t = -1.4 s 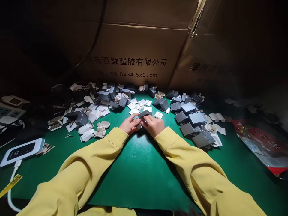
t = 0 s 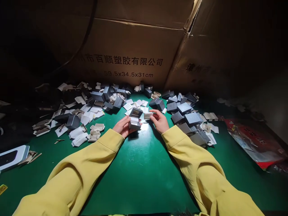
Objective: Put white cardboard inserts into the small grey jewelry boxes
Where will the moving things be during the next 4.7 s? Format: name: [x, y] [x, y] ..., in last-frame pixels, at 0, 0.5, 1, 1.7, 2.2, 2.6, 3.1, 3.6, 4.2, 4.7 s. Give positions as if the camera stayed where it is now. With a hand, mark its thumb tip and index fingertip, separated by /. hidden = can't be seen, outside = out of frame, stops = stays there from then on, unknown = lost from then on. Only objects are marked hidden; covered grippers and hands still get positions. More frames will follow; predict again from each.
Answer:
small grey hinged jewelry box: [135, 119] [135, 118] [135, 118] [134, 118] [134, 118] [136, 119] [136, 118] [137, 120] [134, 124] [129, 126]
white folded cardboard insert: [148, 116] [145, 119] [144, 119] [143, 121] [143, 120] [145, 112] [136, 115] [135, 116] [133, 122] [129, 128]
left hand: [132, 117]/[136, 115] [132, 117]/[136, 114] [132, 117]/[136, 114] [131, 117]/[137, 116] [130, 117]/[135, 115] [133, 119]/[135, 113] [132, 117]/[136, 114] [133, 119]/[137, 116] [131, 126]/[137, 118] [132, 117]/[136, 116]
right hand: [150, 116]/[148, 111] [148, 119]/[145, 110] [145, 119]/[147, 117] [145, 121]/[144, 121] [146, 118]/[146, 119] [147, 111]/[147, 112] [139, 112]/[137, 113] [142, 117]/[135, 114] [139, 124]/[133, 118] [146, 123]/[138, 121]

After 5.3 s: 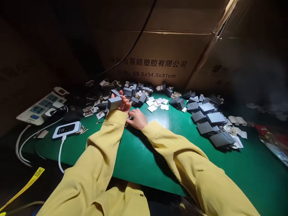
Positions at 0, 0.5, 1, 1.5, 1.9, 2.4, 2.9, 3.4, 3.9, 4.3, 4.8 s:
small grey hinged jewelry box: [115, 101] [134, 110] [148, 120] [147, 119] [147, 119] [148, 120] [148, 120] [149, 120] [151, 125] [148, 118] [150, 117]
white folded cardboard insert: hidden hidden hidden [148, 119] [148, 120] [148, 120] [149, 121] [150, 125] [151, 130] [150, 122] hidden
white folded cardboard insert: [142, 113] [157, 111] [161, 115] [159, 113] [158, 115] [157, 115] [158, 116] [160, 115] [160, 116] [162, 112] [156, 113]
left hand: [114, 93]/[122, 87] [133, 102]/[140, 104] [146, 109]/[155, 115] [148, 108]/[152, 114] unknown
right hand: [125, 119]/[127, 118] [158, 109]/[155, 110] [162, 113]/[161, 113] [160, 118]/[159, 109] [158, 119]/[158, 111] [159, 119]/[157, 110] [159, 120]/[157, 111] [159, 119]/[159, 112] [159, 119]/[158, 112] [161, 116]/[162, 110] [158, 118]/[157, 111]

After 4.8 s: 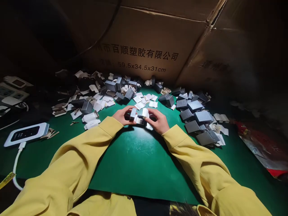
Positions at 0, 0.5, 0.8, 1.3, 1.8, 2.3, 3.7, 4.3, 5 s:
white folded cardboard insert: [144, 113] [141, 115] [141, 115] [141, 117] [140, 117] [138, 121] [142, 121] stops
right hand: [145, 118]/[145, 110] [141, 121]/[141, 112] [140, 120]/[140, 112] [140, 122]/[141, 114] [142, 125]/[141, 121] [140, 130]/[140, 126] [139, 125]/[140, 117] [141, 123]/[139, 119] [139, 124]/[137, 119]

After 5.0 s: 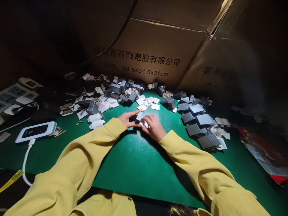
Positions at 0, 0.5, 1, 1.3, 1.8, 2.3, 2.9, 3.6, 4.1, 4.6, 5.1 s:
small grey hinged jewelry box: [140, 118] [140, 118] [140, 118] [140, 118] [139, 118] [138, 117] [139, 118] [140, 117] [146, 123] [145, 123] [146, 120]
left hand: [141, 126]/[143, 111] [141, 127]/[144, 112] [141, 126]/[144, 112] [141, 126]/[143, 112] [141, 126]/[143, 111] [139, 125]/[142, 110] [140, 125]/[142, 110] [141, 125]/[144, 110] [143, 123]/[147, 112] [148, 124]/[147, 118] [150, 123]/[147, 117]
right hand: [141, 125]/[140, 121] [142, 126]/[140, 123] [142, 126]/[140, 123] [142, 126]/[140, 124] [141, 126]/[139, 123] [141, 128]/[139, 125] [141, 127]/[139, 125] [142, 131]/[137, 123] [147, 119]/[149, 126] [146, 120]/[150, 123] [147, 120]/[148, 120]

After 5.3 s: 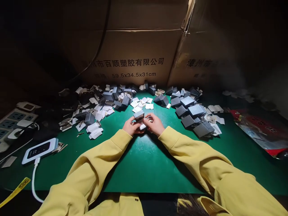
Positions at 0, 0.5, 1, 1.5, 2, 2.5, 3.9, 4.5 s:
small grey hinged jewelry box: [140, 121] [142, 124] [144, 119] [146, 122] [153, 110] hidden hidden hidden
left hand: [144, 123]/[141, 117] [141, 120]/[142, 116] [142, 129]/[140, 113] [141, 131]/[146, 121] [148, 117]/[152, 106] [187, 97]/[194, 89] [134, 126]/[136, 123] [141, 121]/[134, 106]
right hand: [143, 119]/[145, 118] [145, 118]/[144, 119] [143, 126]/[144, 124] [141, 126]/[143, 126] [149, 117]/[151, 106] [194, 99]/[190, 98] [141, 116]/[139, 113] unknown

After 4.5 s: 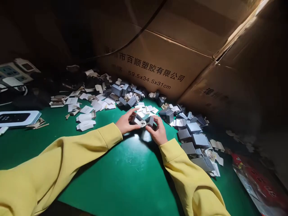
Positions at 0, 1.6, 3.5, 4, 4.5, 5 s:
small grey hinged jewelry box: [144, 122] [138, 130] [139, 128] [140, 129] [141, 129] [140, 125]
left hand: [141, 128]/[139, 110] [137, 127]/[139, 115] [137, 128]/[140, 118] [137, 127]/[140, 117] [139, 129]/[141, 118] [134, 118]/[135, 108]

